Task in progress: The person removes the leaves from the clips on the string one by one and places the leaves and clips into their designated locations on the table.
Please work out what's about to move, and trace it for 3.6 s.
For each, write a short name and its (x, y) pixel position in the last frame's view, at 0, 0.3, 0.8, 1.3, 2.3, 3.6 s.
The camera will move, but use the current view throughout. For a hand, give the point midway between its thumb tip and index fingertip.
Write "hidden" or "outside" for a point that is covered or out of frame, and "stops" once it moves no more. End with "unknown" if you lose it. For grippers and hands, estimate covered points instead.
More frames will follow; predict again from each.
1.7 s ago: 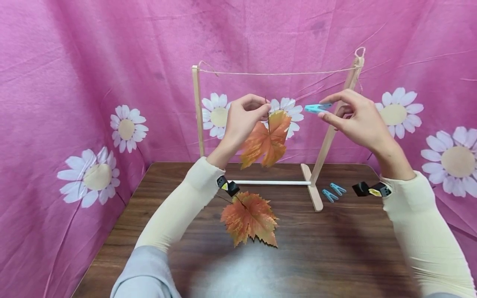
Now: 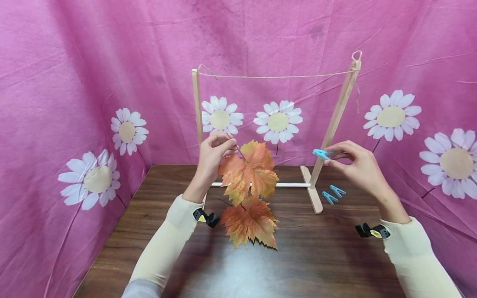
orange maple leaf: (249, 171) (247, 177) (245, 185) (245, 195) (247, 212) (250, 220)
blue clothespin: (323, 154) (324, 163) (331, 168) (337, 175) (347, 194) (348, 204)
left hand: (238, 140) (234, 147) (229, 158) (225, 170) (226, 191) (226, 210)
right hand: (334, 157) (336, 163) (340, 169) (347, 178) (357, 198) (357, 208)

